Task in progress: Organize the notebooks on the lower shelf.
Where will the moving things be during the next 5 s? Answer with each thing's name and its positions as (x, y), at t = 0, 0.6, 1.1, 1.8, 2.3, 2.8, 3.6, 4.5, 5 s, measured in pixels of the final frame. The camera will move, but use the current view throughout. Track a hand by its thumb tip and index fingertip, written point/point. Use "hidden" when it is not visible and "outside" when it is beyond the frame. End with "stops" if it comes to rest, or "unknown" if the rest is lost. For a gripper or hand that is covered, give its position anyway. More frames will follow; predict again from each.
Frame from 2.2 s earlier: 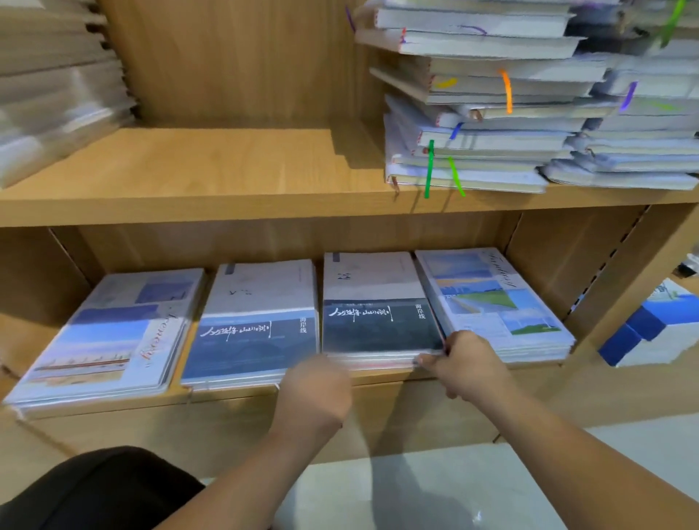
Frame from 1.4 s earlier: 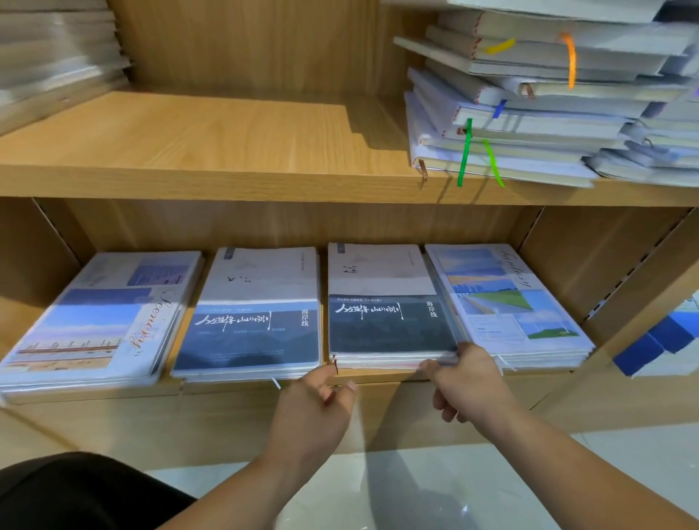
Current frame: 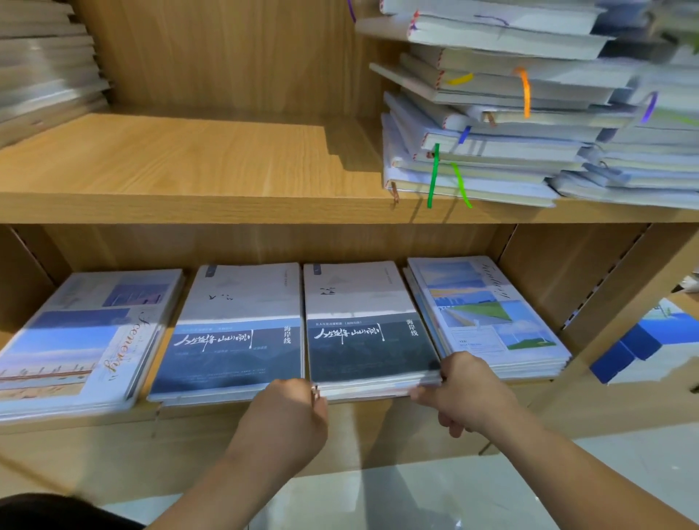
stack of dark teal and grey notebooks: (363, 326) (388, 319) stops
stack of landscape-cover notebooks: (485, 311) (478, 311) (466, 310) (464, 311) (471, 314) (468, 312) hidden hidden hidden
stack of notebooks with lavender cover: outside outside outside outside outside outside outside (64, 57) (97, 80)
left hand: (320, 390)/(302, 414) (455, 332)/(443, 336) (450, 328)/(437, 299) (447, 333)/(440, 303) (474, 375)/(450, 353) (465, 365)/(457, 346) outside unknown
right hand: (412, 392)/(436, 394) (503, 320)/(522, 327) (497, 311)/(514, 298) (497, 318)/(513, 320) (493, 376)/(484, 339) (500, 365)/(489, 341) outside outside outside

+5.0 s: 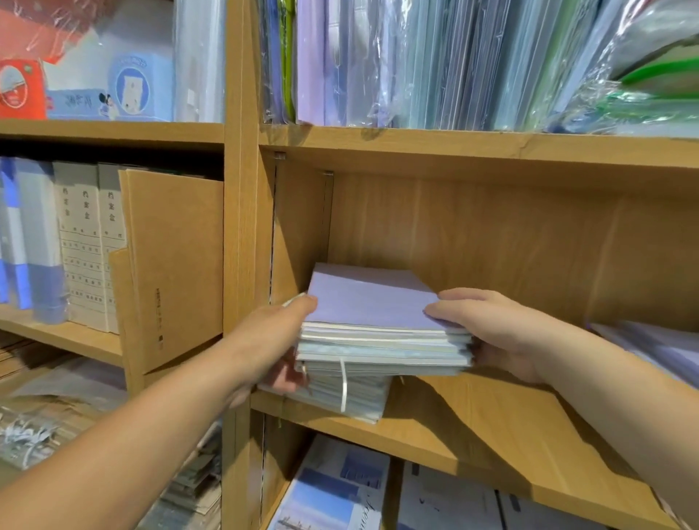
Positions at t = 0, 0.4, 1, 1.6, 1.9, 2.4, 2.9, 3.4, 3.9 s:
stack of notebooks with lavender cover: (377, 314) (383, 332) outside outside outside (334, 501) (328, 522) (323, 518) (326, 509)
left hand: (318, 300)/(319, 333) (342, 317)/(346, 330) outside/(411, 445) outside outside (295, 489)/(293, 451) (296, 524)/(288, 481) outside/(285, 497) outside/(287, 487)
right hand: (424, 317)/(424, 325) (416, 323)/(429, 299) outside/(593, 499) outside outside (360, 489)/(387, 459) outside/(361, 500) outside/(353, 513) outside/(361, 503)

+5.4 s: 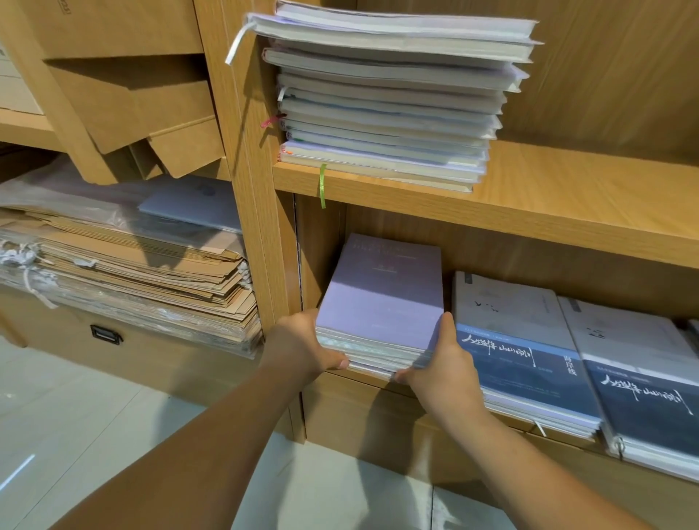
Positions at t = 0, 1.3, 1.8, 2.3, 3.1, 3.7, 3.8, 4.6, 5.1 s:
left hand: (350, 357)/(330, 324) (340, 348)/(331, 304) (340, 346)/(325, 306) (341, 340)/(323, 305) (340, 364)/(327, 313) (353, 337)/(333, 313) (353, 343)/(333, 315) (339, 313)/(327, 331) (344, 312)/(329, 313)
right hand: (399, 376)/(433, 327) (398, 375)/(435, 325) (402, 370)/(437, 318) (408, 358)/(434, 320) (394, 383)/(426, 340) (395, 355)/(426, 343) (393, 360)/(433, 364) (412, 322)/(420, 359) (397, 323)/(422, 346)

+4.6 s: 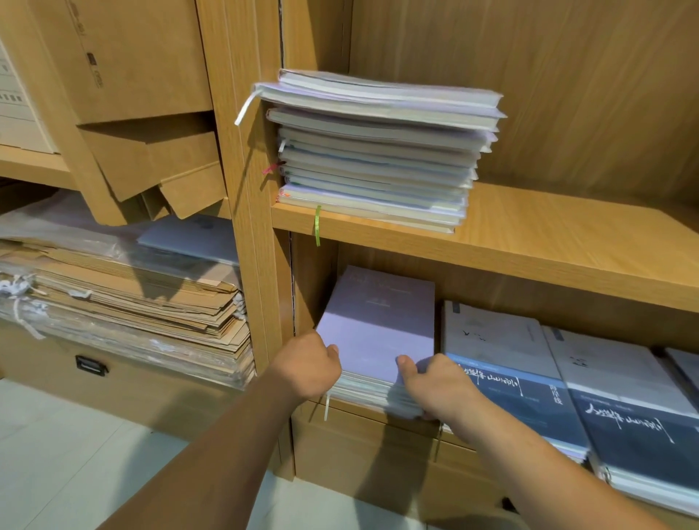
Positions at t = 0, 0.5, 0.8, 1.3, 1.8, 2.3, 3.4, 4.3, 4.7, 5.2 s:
left hand: (330, 343)/(319, 361) (336, 342)/(321, 343) (330, 393)/(309, 373) (315, 388)/(304, 387) (315, 387)/(310, 376) (320, 376)/(320, 349) (318, 373)/(307, 371) (316, 383)/(300, 386) (311, 391)/(301, 388) (314, 385)/(295, 378)
right hand: (402, 352)/(410, 390) (387, 354)/(412, 376) (384, 413)/(417, 395) (387, 415)/(418, 409) (387, 406)/(425, 407) (389, 392)/(406, 352) (383, 396)/(433, 397) (386, 402)/(415, 431) (391, 413)/(417, 423) (393, 413)/(416, 421)

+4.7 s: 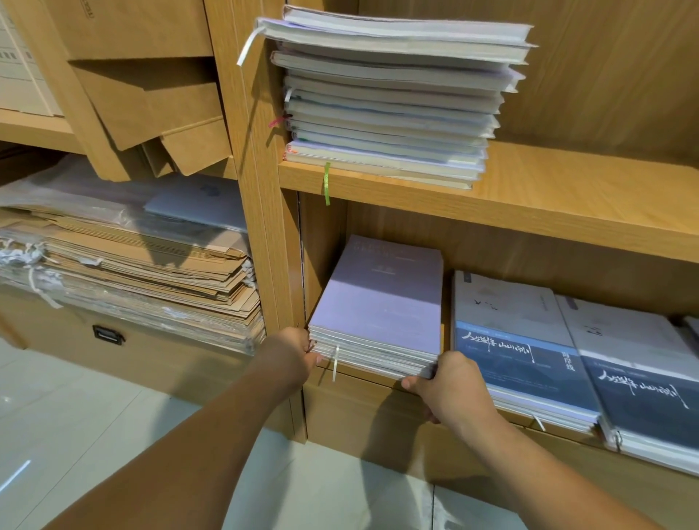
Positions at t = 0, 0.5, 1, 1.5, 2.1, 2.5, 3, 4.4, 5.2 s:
stack of notebooks with plaid cover: (400, 34) (400, 34) (400, 34) (400, 34) (407, 29) (412, 26) (485, 75) (534, 347) (525, 336)
left hand: (322, 357)/(312, 354) (324, 352)/(306, 345) (330, 342)/(307, 351) (323, 363)/(306, 384) outside/(261, 9) outside/(298, 14) (436, 11)/(401, 40) (495, 346)/(504, 329) (511, 405)/(474, 332)
right hand: (402, 379)/(427, 387) (403, 379)/(426, 386) (412, 365)/(432, 377) (422, 356)/(466, 378) outside/(537, 54) outside/(518, 3) (616, 23)/(622, 34) (597, 346)/(607, 347) (585, 419)/(596, 383)

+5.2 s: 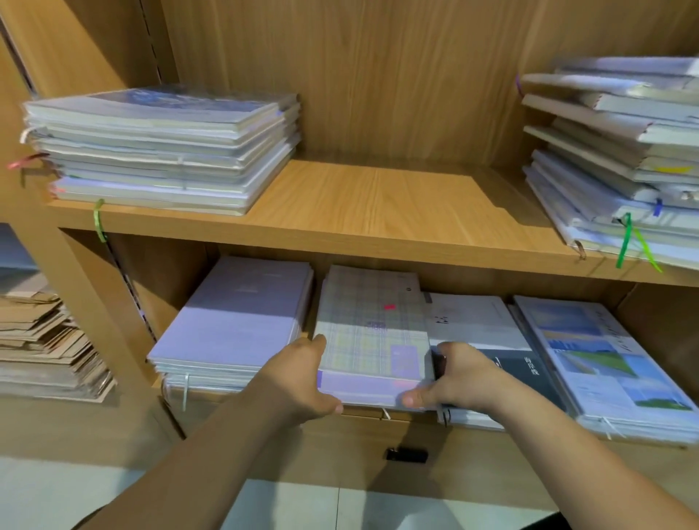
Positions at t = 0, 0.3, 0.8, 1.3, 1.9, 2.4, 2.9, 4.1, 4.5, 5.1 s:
left hand: (347, 402)/(324, 338) (342, 400)/(322, 349) (326, 397)/(317, 371) (325, 377)/(316, 370) (330, 395)/(316, 352) (328, 396)/(311, 375) (338, 409)/(328, 369) (328, 415)/(324, 359) (327, 408)/(317, 374) (319, 399)/(295, 374)
right hand: (398, 403)/(422, 367) (401, 423)/(419, 382) (399, 415)/(417, 384) (399, 399)/(422, 391) (398, 410)/(420, 382) (398, 411)/(430, 390) (399, 428)/(416, 383) (384, 432)/(398, 375) (388, 424)/(409, 389) (387, 415)/(413, 397)

